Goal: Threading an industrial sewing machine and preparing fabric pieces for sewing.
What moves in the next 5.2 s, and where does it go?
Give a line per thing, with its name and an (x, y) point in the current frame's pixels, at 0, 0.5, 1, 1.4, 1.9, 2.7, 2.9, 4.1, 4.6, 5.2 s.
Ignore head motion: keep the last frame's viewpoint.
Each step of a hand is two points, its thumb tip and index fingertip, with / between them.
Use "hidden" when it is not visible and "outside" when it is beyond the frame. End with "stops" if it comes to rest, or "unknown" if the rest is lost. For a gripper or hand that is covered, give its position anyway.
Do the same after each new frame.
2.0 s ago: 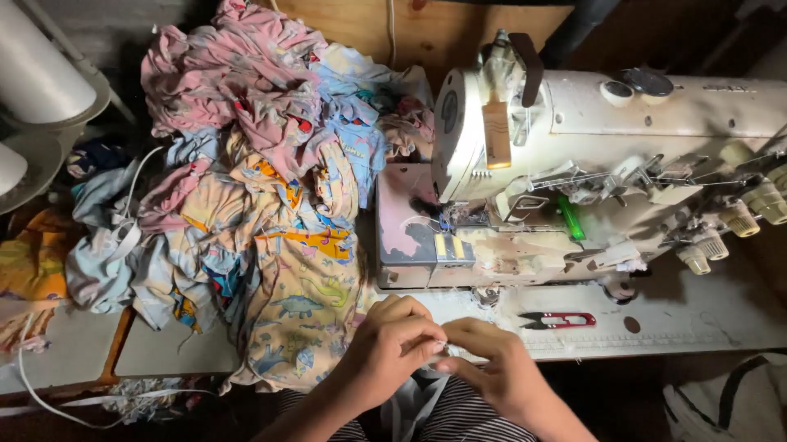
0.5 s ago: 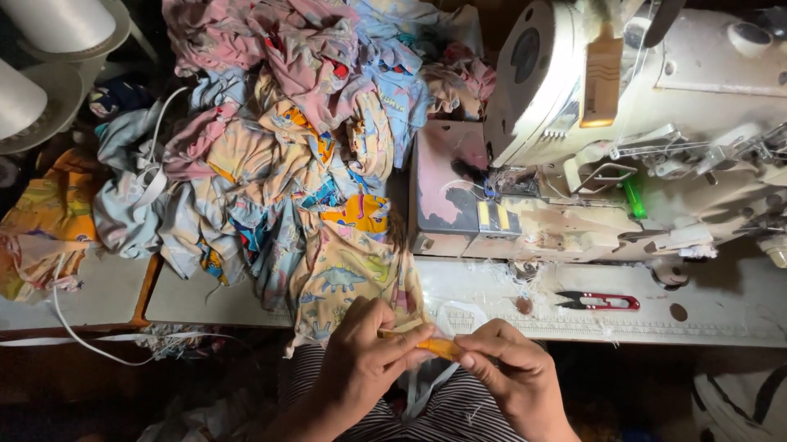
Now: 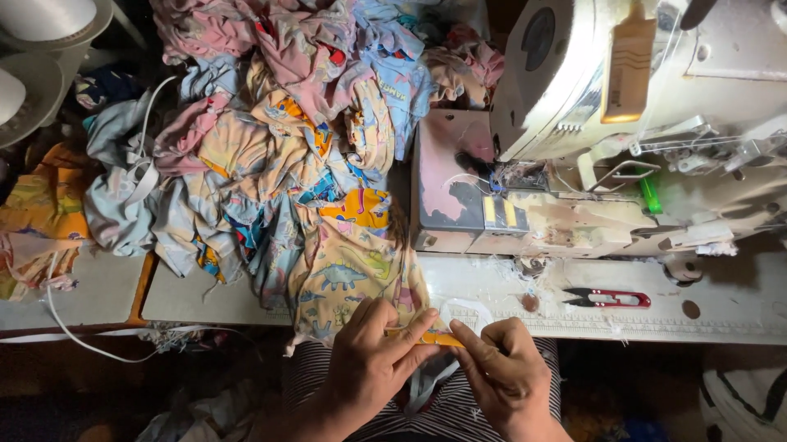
peach dinosaur-print garment with orange hem: (357, 276) (356, 274) (370, 264) (424, 225) (437, 227) (442, 222) (441, 220) (423, 206) (428, 203) (433, 201)
left hand: (439, 346)/(434, 306) (421, 333)/(437, 305) (403, 303)/(413, 298) (471, 144)/(448, 149) (469, 161)/(486, 128) (474, 150)/(491, 120) (474, 152)/(489, 118) (480, 151)/(482, 155) (477, 142)/(461, 155) (481, 144)/(478, 154)
right hand: (457, 348)/(461, 321) (465, 338)/(454, 316) (457, 327)/(449, 311) (476, 218)/(470, 259) (502, 240)/(488, 275) (495, 240)/(481, 260) (497, 233)/(498, 267) (506, 227)/(497, 212) (514, 212)/(502, 217) (512, 195)/(514, 225)

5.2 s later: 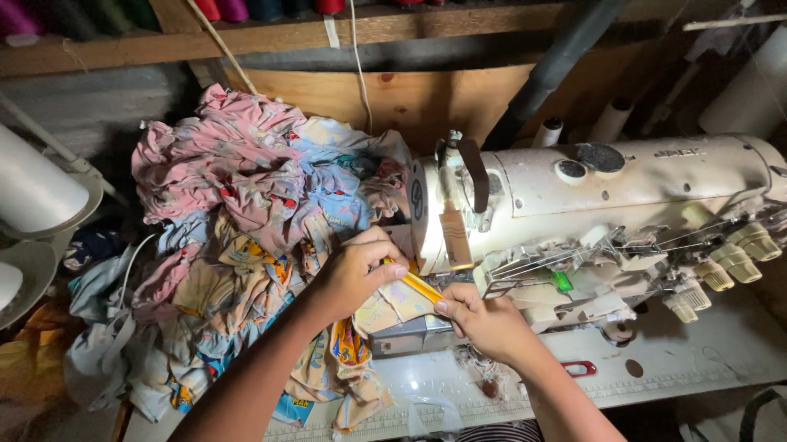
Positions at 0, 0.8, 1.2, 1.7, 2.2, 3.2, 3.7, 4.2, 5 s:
peach dinosaur-print garment with orange hem: (375, 314) (371, 324) (350, 305) (399, 332) (388, 327) (380, 319) (375, 318) (424, 297) (407, 338)
left hand: (403, 265)/(405, 271) (288, 328)/(306, 312) (432, 343)/(440, 338) (411, 304)/(407, 296) (409, 298)/(403, 302) (401, 271)/(391, 281) (393, 278)/(398, 276) (428, 307)/(408, 310) (405, 308)/(404, 306)
right hand: (441, 298)/(448, 323) (437, 376)/(440, 385) (438, 366)/(440, 391) (427, 379)/(426, 374) (426, 337)/(422, 331) (426, 329)/(426, 334) (426, 320)/(422, 322) (411, 334)/(411, 336) (422, 386)/(421, 377)

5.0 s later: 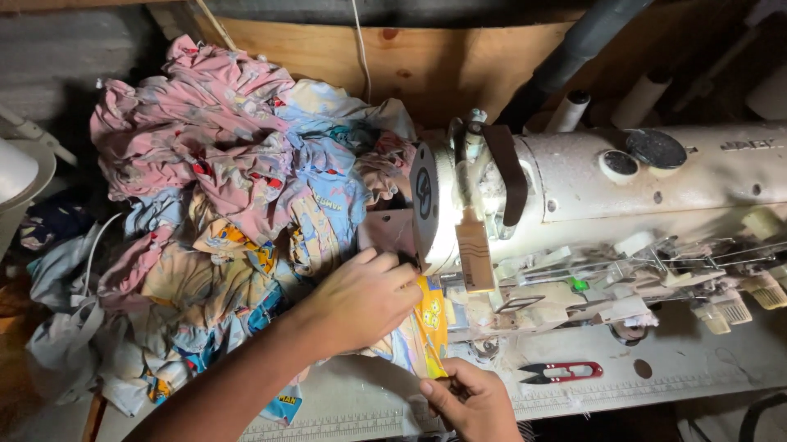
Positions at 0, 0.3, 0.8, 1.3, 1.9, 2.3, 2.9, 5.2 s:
peach dinosaur-print garment with orange hem: (406, 338) (410, 330) (428, 304) (338, 313) (415, 286) (413, 273) (411, 295) (374, 315)
left hand: (406, 307)/(404, 305) (416, 304)/(402, 302) (409, 313)/(405, 325) (435, 344)/(424, 360) (430, 336)/(417, 324) (427, 328)/(418, 312) (412, 276)/(407, 284) (406, 259)/(389, 241)
right hand: (421, 387)/(420, 377) (424, 359)/(430, 361) (428, 342)/(428, 333) (448, 361)/(436, 348) (443, 334)/(438, 317) (442, 337)/(438, 306) (498, 355)/(495, 320) outside/(741, 369)

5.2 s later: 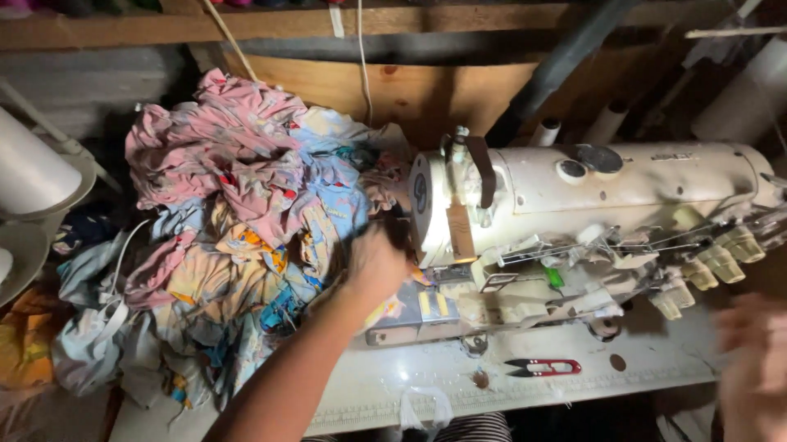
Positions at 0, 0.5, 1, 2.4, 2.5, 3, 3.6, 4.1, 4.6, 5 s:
peach dinosaur-print garment with orange hem: (375, 311) (354, 325) (367, 322) (406, 329) (405, 329) (413, 330) (411, 340) (406, 336) (397, 332) (395, 342)
red thread snips: (545, 367) (530, 358) (416, 315) (447, 332) (445, 334) (460, 334) (465, 340) (468, 339) (448, 347) (446, 353)
left hand: (404, 260)/(389, 245) (356, 294)/(350, 284) (372, 318)/(364, 332) (404, 309)/(406, 317) (403, 309)/(407, 319) (415, 333)/(409, 331) (397, 334)/(396, 334) (412, 335)/(412, 326) (402, 333)/(404, 323) (403, 347)/(407, 331)
right hand: (730, 331)/(688, 342) (543, 371)/(538, 356) (415, 324)/(422, 301) (433, 343)/(446, 319) (430, 343)/(440, 320) (440, 334)/(444, 317) (441, 329)/(445, 345) (442, 330)/(443, 343) (418, 356)/(420, 325) (422, 354)/(420, 347)

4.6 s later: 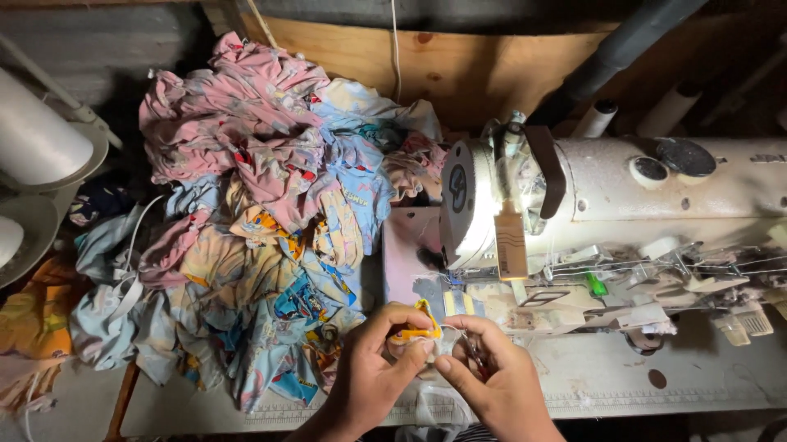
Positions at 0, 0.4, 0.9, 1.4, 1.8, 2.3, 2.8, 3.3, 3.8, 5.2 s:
peach dinosaur-print garment with orange hem: (418, 334) (416, 347) (438, 354) (425, 347) (421, 356) (421, 364) (410, 380) (419, 372) (416, 359) (416, 350)
red thread snips: (475, 356) (474, 365) (502, 344) (485, 349) (470, 355) (479, 358) (468, 368) (485, 371) (463, 357) (486, 361)
left hand: (425, 340)/(429, 329) (426, 356)/(431, 340) (425, 356)/(447, 368) (416, 355)/(446, 319) (413, 363)/(445, 317) (415, 370)/(448, 329) (409, 349)/(437, 322) (446, 366)/(449, 349) (414, 326)/(414, 334) (404, 335)/(416, 339)
right hand: (439, 359)/(443, 326) (445, 360)/(443, 352) (475, 332)/(471, 346) (462, 348)/(465, 332) (447, 362)/(455, 355) (453, 357)/(461, 370) (431, 374)/(432, 349) (450, 358)/(449, 360) (434, 360)/(445, 336) (459, 360)/(473, 338)

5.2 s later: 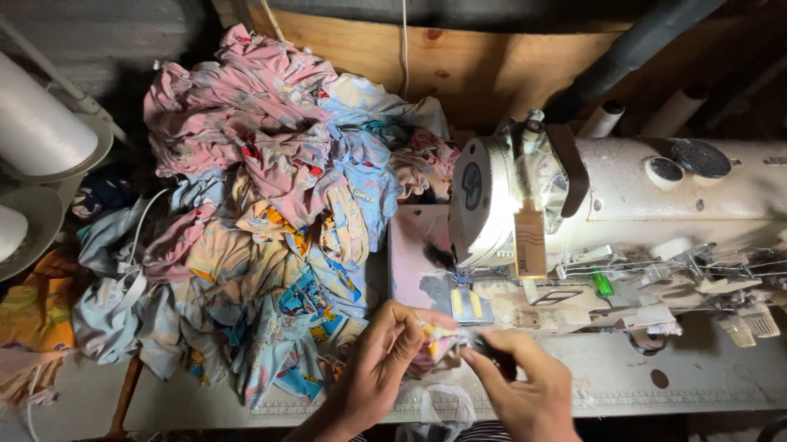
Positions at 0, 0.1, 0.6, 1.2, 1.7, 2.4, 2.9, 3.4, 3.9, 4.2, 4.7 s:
peach dinosaur-print garment with orange hem: (428, 346) (423, 359) (408, 339) (377, 357) (389, 371) (370, 382) (341, 360) (362, 325) (368, 321) (365, 305) (365, 301)
red thread snips: (494, 359) (522, 358) (555, 360) (582, 381) stops
left hand: (416, 331)/(427, 336) (409, 333)/(416, 338) (415, 351)/(421, 356) (362, 316)/(390, 282) (386, 321)/(388, 324) (412, 353)/(404, 335) (350, 316)/(354, 298) (294, 248)/(324, 242) (322, 248)/(354, 251) (300, 245)/(346, 235) (293, 241)/(338, 224)
right hand: (467, 357)/(481, 335) (492, 366)/(508, 335) (533, 367)/(548, 342) (393, 369)/(391, 327) (382, 409)/(399, 349) (373, 402)/(376, 392) (365, 393)/(370, 386) (459, 346)/(453, 358) (385, 399)/(386, 372) (409, 378)/(418, 362) (442, 362)/(449, 345)

